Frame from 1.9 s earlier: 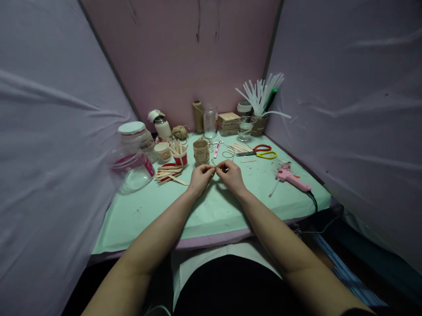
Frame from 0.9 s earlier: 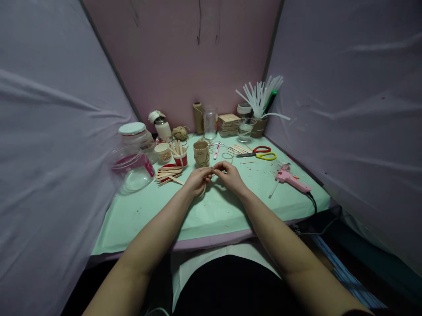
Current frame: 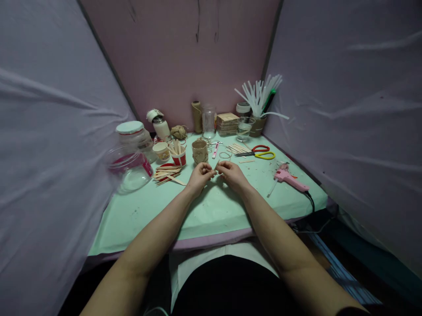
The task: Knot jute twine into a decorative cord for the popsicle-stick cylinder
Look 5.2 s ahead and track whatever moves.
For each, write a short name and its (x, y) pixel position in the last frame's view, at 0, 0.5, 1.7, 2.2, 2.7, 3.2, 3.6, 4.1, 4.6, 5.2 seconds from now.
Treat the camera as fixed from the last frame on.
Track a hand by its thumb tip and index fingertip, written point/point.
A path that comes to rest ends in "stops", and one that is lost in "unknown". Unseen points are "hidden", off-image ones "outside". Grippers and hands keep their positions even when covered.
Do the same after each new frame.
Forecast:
left hand: (217, 171)/(211, 168) (217, 170)/(213, 172) (216, 170)/(215, 173) (216, 172)/(219, 172) (220, 173)/(221, 175) (215, 170)/(215, 174) stops

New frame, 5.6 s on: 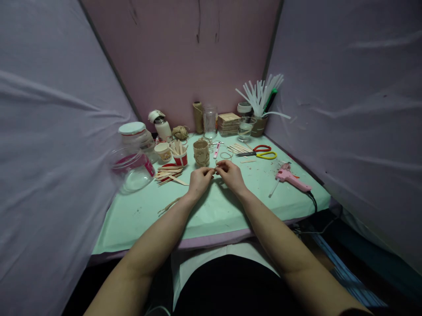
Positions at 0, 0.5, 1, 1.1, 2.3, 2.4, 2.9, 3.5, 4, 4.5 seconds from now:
right hand: (216, 168)/(217, 165) (217, 171)/(216, 168) (217, 169)/(219, 164) (217, 169)/(219, 163) (215, 169)/(214, 170) (215, 169)/(214, 169) (215, 166)/(216, 168) (216, 166)/(218, 169) (222, 161)/(224, 167) (218, 165)/(219, 167)

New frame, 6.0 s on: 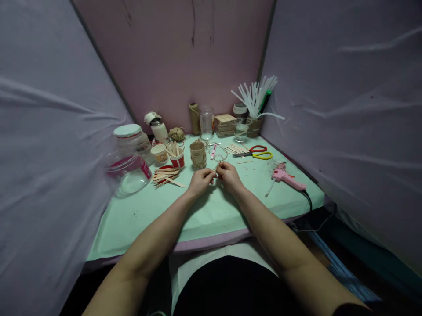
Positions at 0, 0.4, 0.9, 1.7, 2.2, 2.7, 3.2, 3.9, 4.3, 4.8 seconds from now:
left hand: (215, 173)/(217, 178) (215, 170)/(214, 173) (211, 170)/(211, 169) (216, 171)/(214, 176) (218, 172)/(216, 177) (214, 170)/(213, 173) (210, 171)/(211, 171) (214, 172)/(215, 170) stops
right hand: (216, 167)/(219, 169) (217, 166)/(219, 169) (215, 171)/(212, 164) (215, 165)/(215, 170) (222, 160)/(224, 165) (224, 160)/(224, 165) (212, 169)/(211, 171) (216, 166)/(216, 168) (216, 164)/(218, 166) (218, 163)/(219, 164)

